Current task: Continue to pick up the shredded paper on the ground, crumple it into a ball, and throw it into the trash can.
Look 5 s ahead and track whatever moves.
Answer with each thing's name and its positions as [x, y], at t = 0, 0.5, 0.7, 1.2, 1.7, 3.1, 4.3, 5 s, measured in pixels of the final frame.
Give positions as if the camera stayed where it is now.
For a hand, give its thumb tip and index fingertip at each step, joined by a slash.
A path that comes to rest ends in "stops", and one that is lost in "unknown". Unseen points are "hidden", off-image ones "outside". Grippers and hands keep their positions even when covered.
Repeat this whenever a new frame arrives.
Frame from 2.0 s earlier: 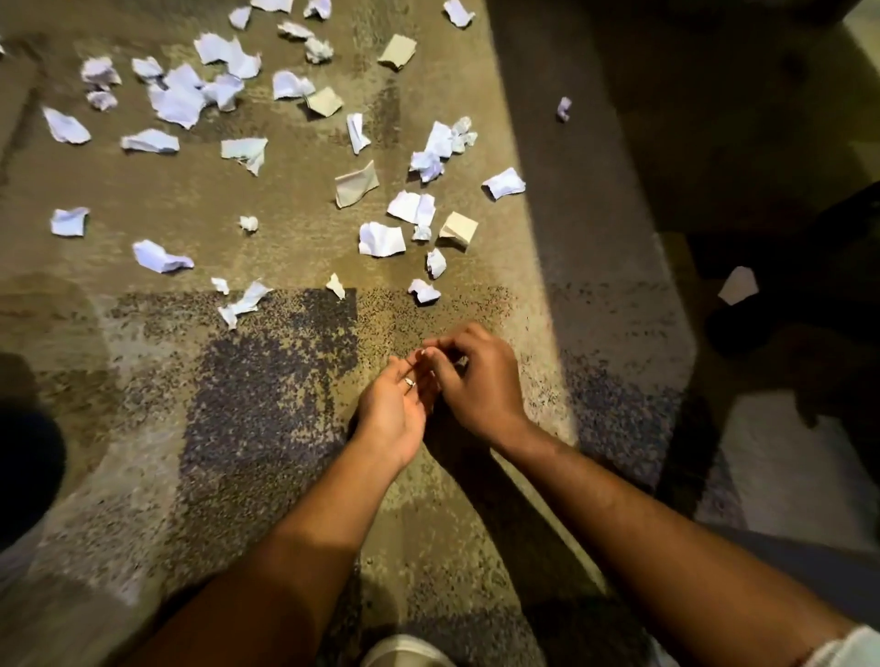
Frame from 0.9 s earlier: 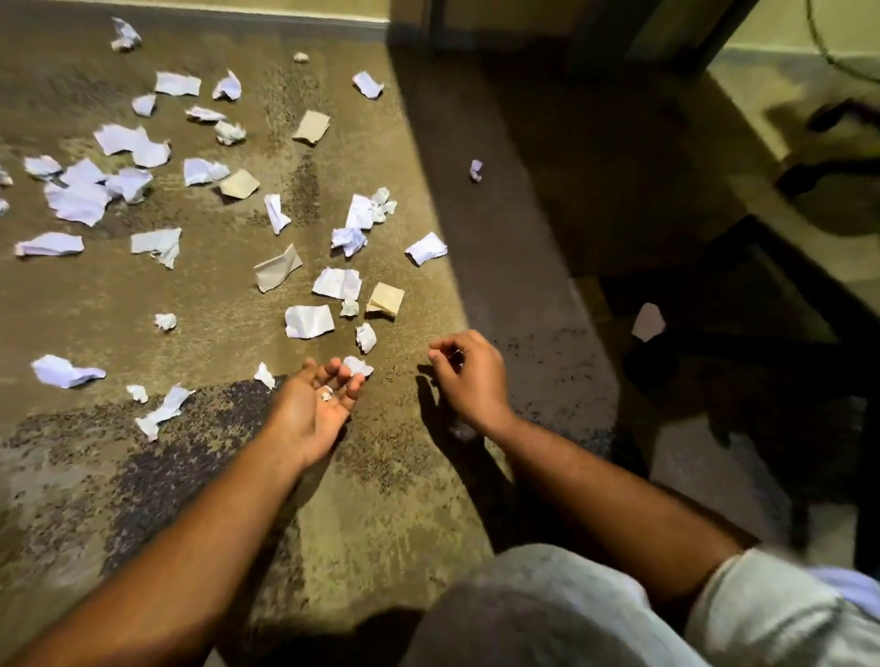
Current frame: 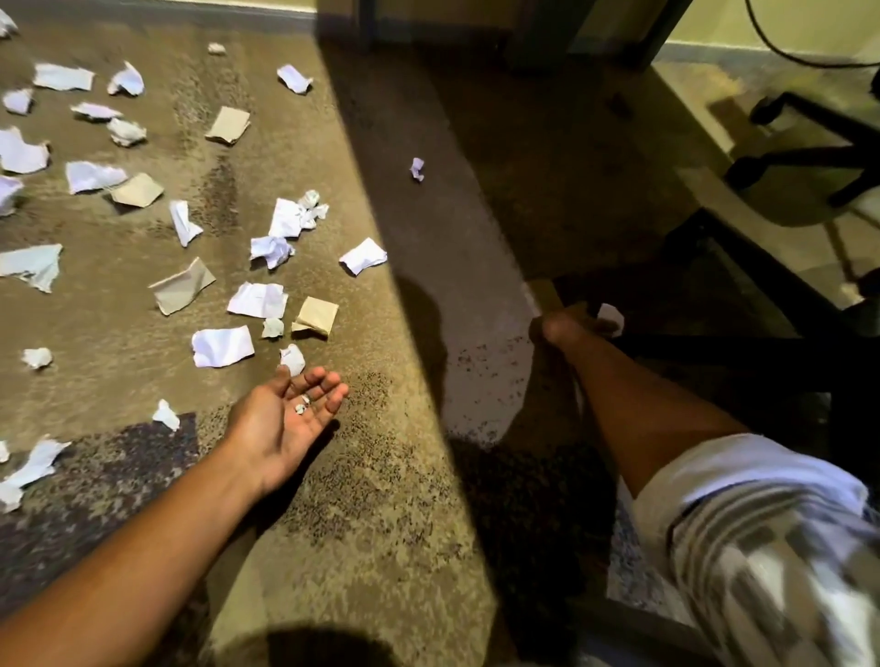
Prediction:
tiny paper scrap: [301, 406] [244, 424] [206, 457] [77, 496] outside hidden hidden hidden
flat white paper scrap: [610, 319] [474, 292] [372, 299] [352, 304] [276, 356] hidden hidden hidden
handful of paper scraps: [267, 316] [267, 316] [267, 316] [267, 316] [258, 346] [69, 436] hidden outside
left hand: [290, 370]/[322, 375] [226, 390]/[259, 387] [185, 425]/[198, 425] outside outside [1, 448]/[31, 422] unknown
right hand: [530, 328]/[574, 312] [483, 317]/[474, 310] [381, 324]/[384, 302] [336, 258]/[360, 243] [258, 445]/[279, 323] [36, 416]/[2, 414] unknown

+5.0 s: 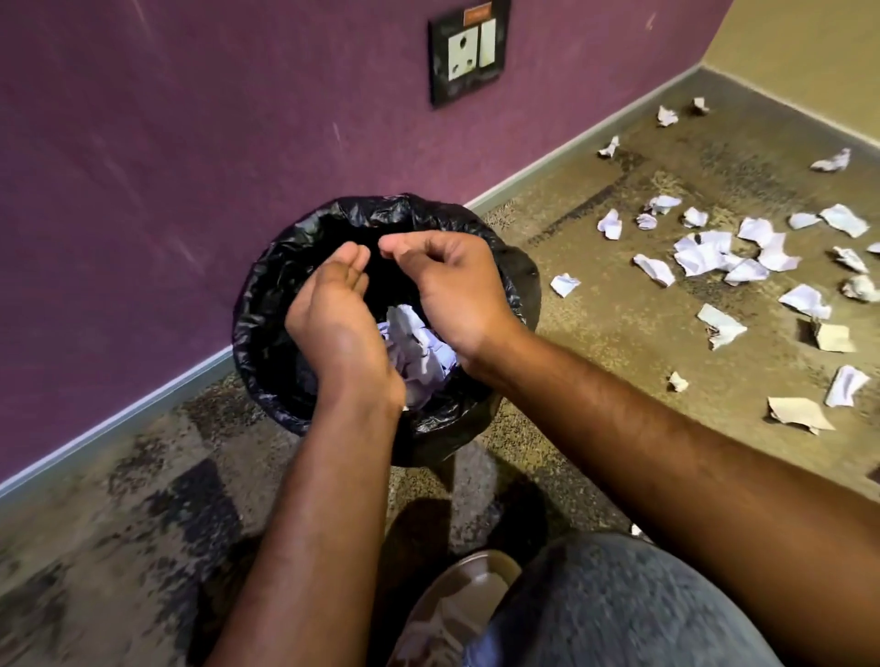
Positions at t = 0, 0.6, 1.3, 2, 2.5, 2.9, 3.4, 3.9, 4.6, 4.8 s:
bunch of white and tan paper scraps: outside outside outside outside outside outside outside [864, 421] [864, 421] [858, 401]
left hand: [347, 268]/[359, 246] [673, 367]/[661, 330] [644, 476]/[621, 421] [677, 413]/[654, 353] [715, 386]/[677, 337] [835, 392]/[780, 324] [834, 418]/[840, 364] [822, 416]/[825, 356] stops
right hand: [401, 251]/[382, 246] [657, 363]/[646, 345] [702, 528]/[699, 516] [859, 484]/outside [837, 442]/outside [844, 425]/outside [873, 437]/outside outside outside outside

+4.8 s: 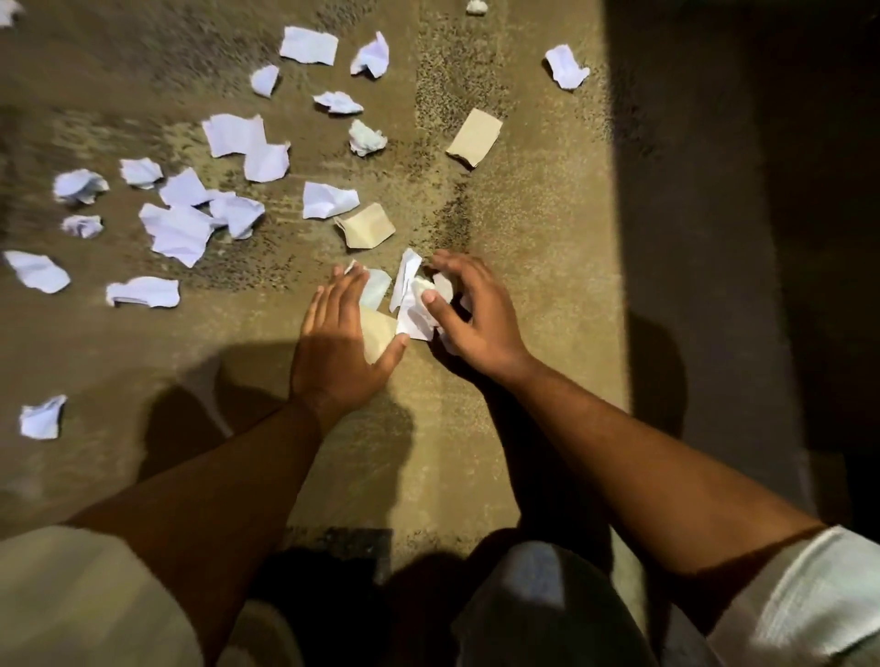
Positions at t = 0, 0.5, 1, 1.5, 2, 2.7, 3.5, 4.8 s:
bunch of white and tan paper scraps: [417, 298] [358, 291] [319, 276] [282, 238] [203, 236] [265, 285] [85, 226] outside
left hand: [401, 330]/[361, 270] [79, 416]/[28, 412] [108, 368]/[13, 389] [138, 269]/[2, 245] [169, 232]/[174, 211] [214, 301]/[226, 271] outside unknown
right hand: [427, 285]/[437, 258] [312, 327]/[392, 243] [264, 387]/[353, 296] [239, 274]/[295, 176] [176, 224]/[180, 195] [260, 282]/[241, 274] [37, 234]/outside unknown

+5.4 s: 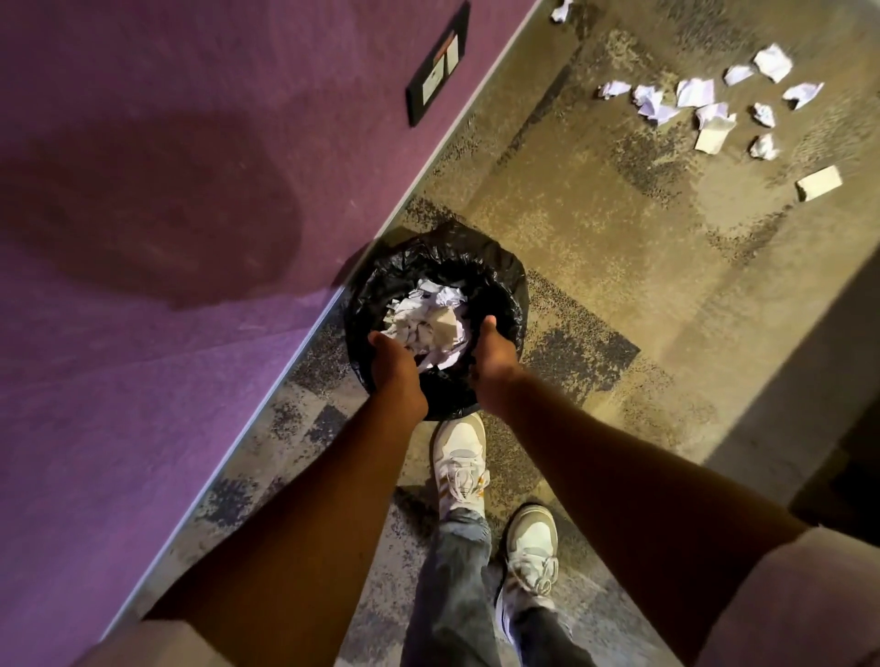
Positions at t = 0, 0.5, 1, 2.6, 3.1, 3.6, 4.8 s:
wad of white and tan paper scraps: [704, 109] [704, 109] [704, 109] [704, 109] [704, 109] [706, 114] [737, 130]
left hand: [372, 329]/[407, 344] [473, 352]/[486, 369] [632, 328]/[624, 346] [710, 114]/[687, 93] unknown
right hand: [483, 314]/[464, 339] [476, 367]/[465, 378] [641, 345]/[618, 355] [877, 189]/outside outside [762, 167]/[813, 126] [758, 99]/[738, 91]

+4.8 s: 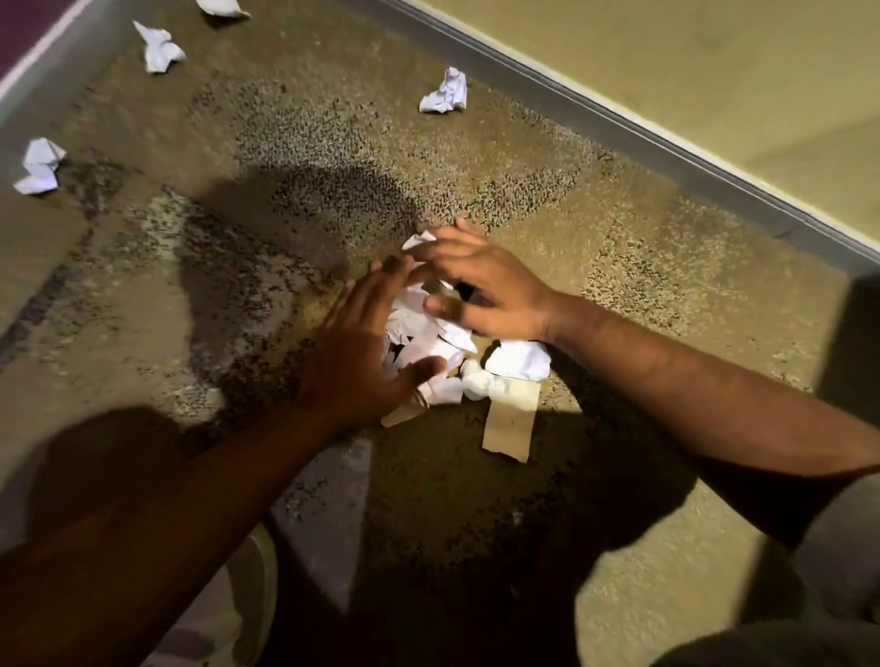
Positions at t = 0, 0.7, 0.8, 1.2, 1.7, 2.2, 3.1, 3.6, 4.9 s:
wad of white and tan paper scraps: [433, 337] [476, 431] [477, 437] [473, 412] [493, 370] [574, 371] hidden hidden outside
left hand: [448, 354]/[402, 262] [481, 488]/[459, 373] [470, 469]/[454, 377] [447, 416]/[458, 376] [475, 382]/[472, 350] [557, 347]/[525, 341] unknown
right hand: [422, 297]/[406, 277] [475, 503]/[432, 415] [463, 483]/[428, 410] [471, 385]/[463, 359] [487, 372]/[492, 363] [650, 349]/[613, 346] unknown

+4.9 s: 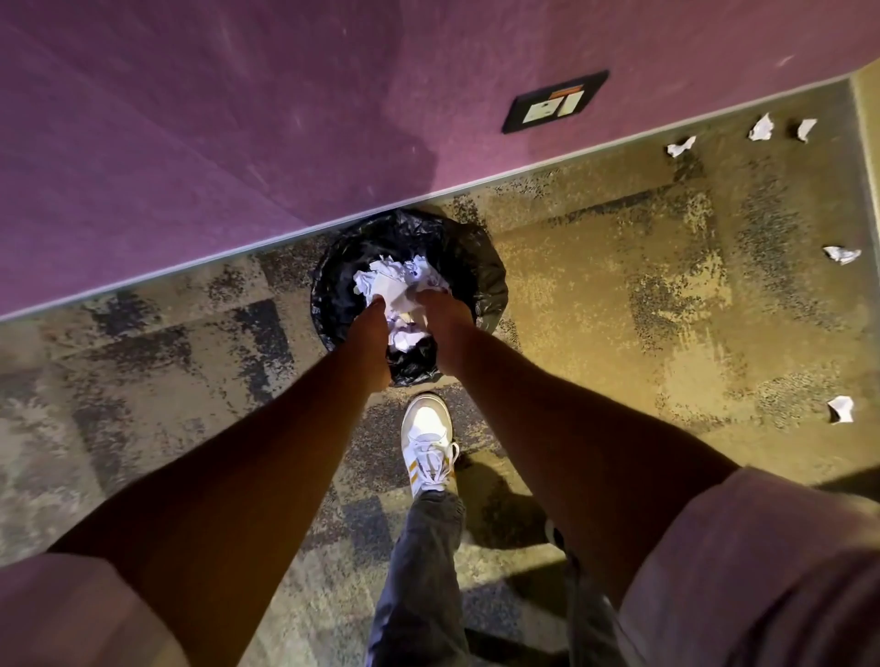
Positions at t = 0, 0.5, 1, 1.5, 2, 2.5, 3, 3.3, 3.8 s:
crumpled white paper scrap: [842, 254] [842, 254] [842, 254] [842, 254] [842, 254] [842, 254] [842, 254] [844, 257] [729, 172]
curled white paper scrap: [840, 408] [840, 408] [840, 408] [840, 408] [840, 408] [840, 408] [844, 361] [837, 300] [825, 192]
right hand: [405, 287]/[414, 301] [458, 318]/[464, 329] [671, 395]/[653, 401] [841, 470]/[834, 477] outside [831, 399]/[864, 403] [827, 347]/[859, 350] [814, 301]/[838, 282] [816, 205]/[834, 183]

